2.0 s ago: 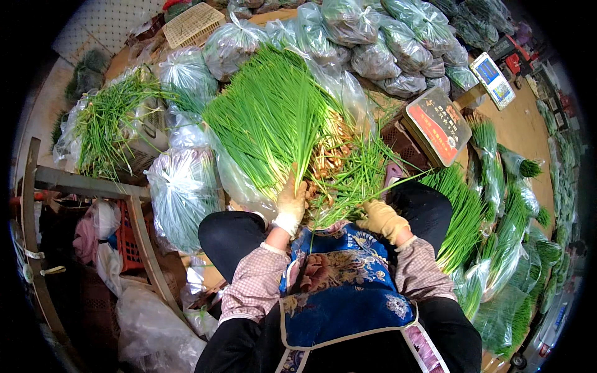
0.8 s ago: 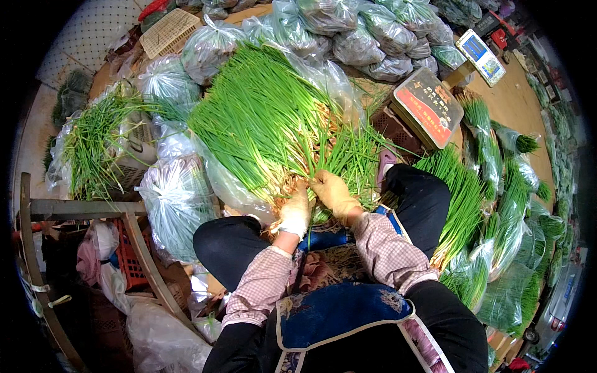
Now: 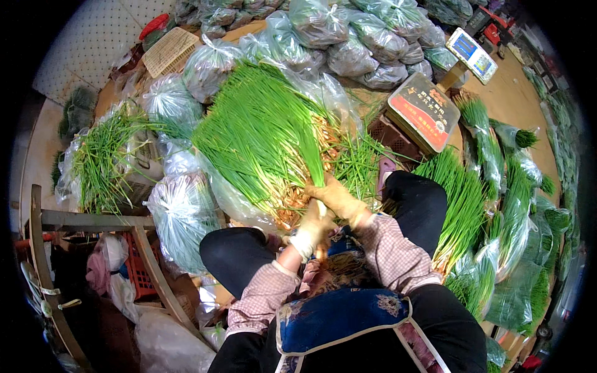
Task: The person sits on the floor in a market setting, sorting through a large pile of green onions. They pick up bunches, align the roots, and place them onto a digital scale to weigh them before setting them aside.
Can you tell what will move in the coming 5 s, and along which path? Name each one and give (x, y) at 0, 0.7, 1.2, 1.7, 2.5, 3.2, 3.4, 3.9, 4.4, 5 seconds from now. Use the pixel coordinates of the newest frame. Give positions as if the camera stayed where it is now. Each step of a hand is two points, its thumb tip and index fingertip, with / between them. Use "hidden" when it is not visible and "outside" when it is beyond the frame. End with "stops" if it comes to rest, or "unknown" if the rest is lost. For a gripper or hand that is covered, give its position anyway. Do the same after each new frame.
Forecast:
small bunch of green onions: (314, 166) (479, 222) (495, 174) (472, 219) hidden hidden hidden hidden hidden hidden
small bunch of green onions: hidden hidden hidden hidden hidden hidden (280, 179) (275, 164) (257, 156) (281, 167)
left hand: (329, 206)/(325, 194) (297, 206)/(294, 194) (460, 218)/(463, 197) (362, 160)/(364, 165) (304, 232)/(295, 230) (316, 248)/(305, 246) (314, 247)/(303, 244) (293, 189)/(284, 189) (272, 180)/(285, 174) (293, 201)/(301, 203)
right hand: (311, 186)/(316, 177) (489, 202)/(483, 198) (507, 160)/(495, 146) (465, 222)/(468, 219) (322, 206)/(319, 199) (298, 209)/(313, 203) (287, 203)/(300, 197) (300, 196)/(302, 192) (322, 198)/(322, 174) (303, 205)/(314, 203)

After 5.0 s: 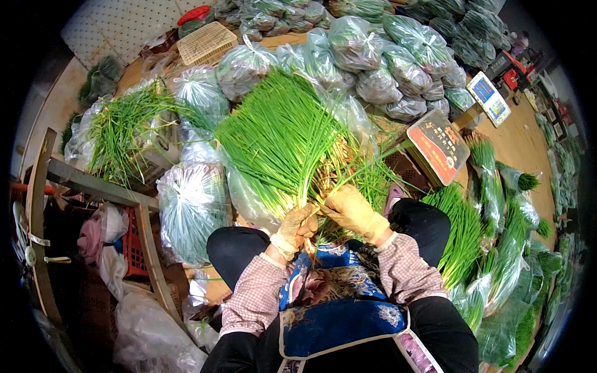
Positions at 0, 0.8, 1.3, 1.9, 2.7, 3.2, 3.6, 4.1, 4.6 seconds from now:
small bunch of green onions: (306, 173) (328, 167) (349, 171) (491, 199) hidden hidden hidden hidden hidden
small bunch of green onions: hidden hidden hidden hidden hidden (312, 192) (334, 177) (309, 172) (318, 167)
left hand: (312, 207)/(319, 210) (335, 213)/(334, 209) (346, 231)/(342, 236) (331, 261)/(334, 259) (319, 243)/(310, 238) (322, 244)/(315, 241) (326, 230)/(314, 228) (328, 192)/(332, 192) (328, 200)/(334, 200)
right hand: (323, 211)/(333, 212) (333, 203)/(336, 195) (354, 190)/(336, 192) (484, 214)/(477, 211) (385, 190)/(385, 182) (326, 217)/(341, 205) (352, 198)/(351, 198) (332, 234)/(333, 218) (349, 182)/(348, 177)

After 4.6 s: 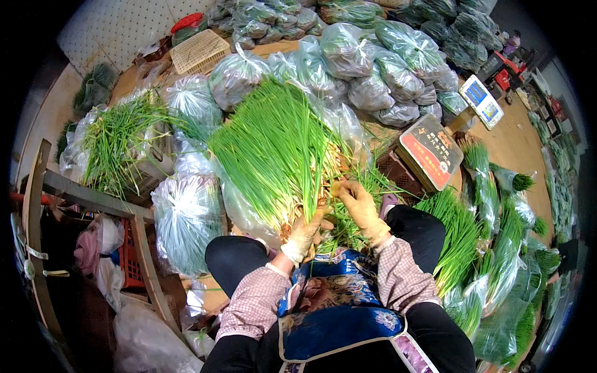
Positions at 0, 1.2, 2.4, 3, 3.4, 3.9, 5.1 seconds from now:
small bunch of green onions: (309, 179) (331, 192) (364, 205) (344, 188) (304, 182) (316, 186) (320, 180)
left hand: (320, 212)/(326, 211) (320, 221)/(323, 240) (328, 241)/(331, 227) (325, 220)/(327, 225) (296, 194)/(326, 202) (333, 207)/(339, 202) (319, 200)/(329, 195)
right hand: (340, 193)/(339, 187) (376, 147)/(378, 152) (398, 134)/(398, 140) (436, 130)/(429, 131) (388, 175)/(393, 171) (337, 226)/(336, 218) (325, 218)/(333, 195)

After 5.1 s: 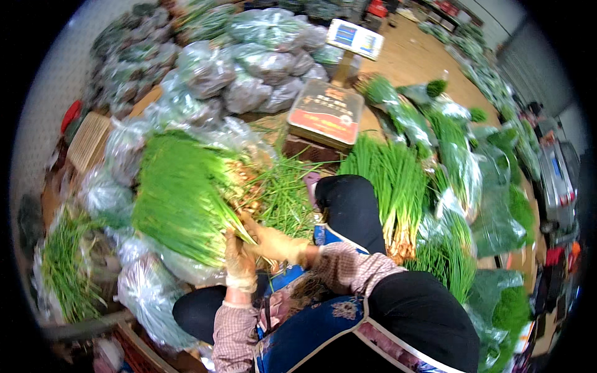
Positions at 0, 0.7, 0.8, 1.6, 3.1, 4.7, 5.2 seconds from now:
small bunch of green onions: (222, 211) (378, 195) (377, 196) (370, 194) hidden hidden hidden
left hand: (228, 231)/(237, 219) (219, 231)/(221, 222) (218, 232)/(221, 223) (217, 233)/(219, 228) (225, 238)/(223, 235) (222, 270)/(228, 273) (211, 272)/(231, 265)
right hand: (245, 242)/(241, 217) (370, 215)/(379, 201) (367, 220)/(376, 205) (354, 221)/(350, 219) (366, 218)/(367, 221) (244, 264)/(243, 263) (221, 271)/(231, 268)

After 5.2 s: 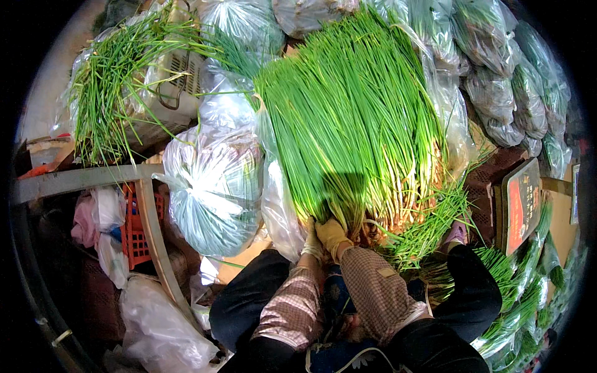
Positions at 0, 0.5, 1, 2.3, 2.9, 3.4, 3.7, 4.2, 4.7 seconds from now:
thick bunch of green onions: (317, 186) (338, 182) (433, 213) (392, 243) (396, 242) (404, 235) (403, 229) (393, 220) (390, 231)
left hand: (305, 217)/(326, 220) (322, 215)/(340, 220) (403, 275)/(426, 261) (380, 272)/(387, 276) (393, 287)/(395, 271) (386, 280)/(386, 269) (390, 277)/(385, 264) (383, 270)/(378, 255) (379, 271)/(385, 265)
right hand: (314, 224)/(324, 225) (333, 236)/(348, 227) (408, 294)/(430, 273) (383, 309)/(383, 296) (393, 275)/(395, 263) (399, 263)/(398, 249) (376, 253)/(382, 243) (379, 258)/(392, 253) (446, 223)/(442, 236)

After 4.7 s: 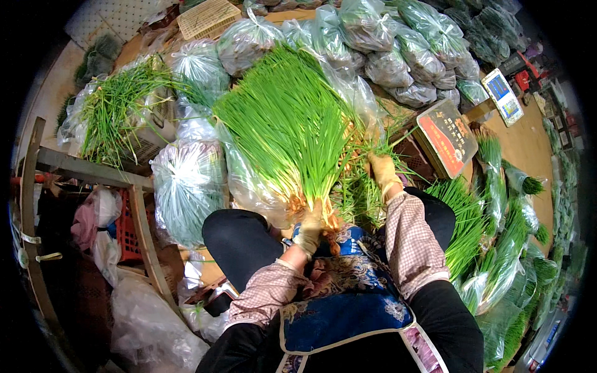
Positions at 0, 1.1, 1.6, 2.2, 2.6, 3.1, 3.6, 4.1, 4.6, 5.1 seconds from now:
left hand: (320, 200)/(326, 200) (332, 204)/(336, 206) (333, 206)/(330, 203) (330, 213)/(330, 206) (332, 212)/(329, 199) (324, 213)/(326, 200) (330, 208)/(327, 206) (330, 210)/(329, 207) (316, 200)/(323, 200) (321, 201)/(330, 203)
right hand: (364, 156)/(368, 169) (341, 177)/(345, 180) (392, 193)/(399, 194) (326, 172)/(329, 177) (330, 174)/(332, 176) (357, 204)/(356, 203) (326, 192)/(331, 193) (328, 201)/(330, 205) (379, 188)/(374, 189) (325, 180)/(325, 184)

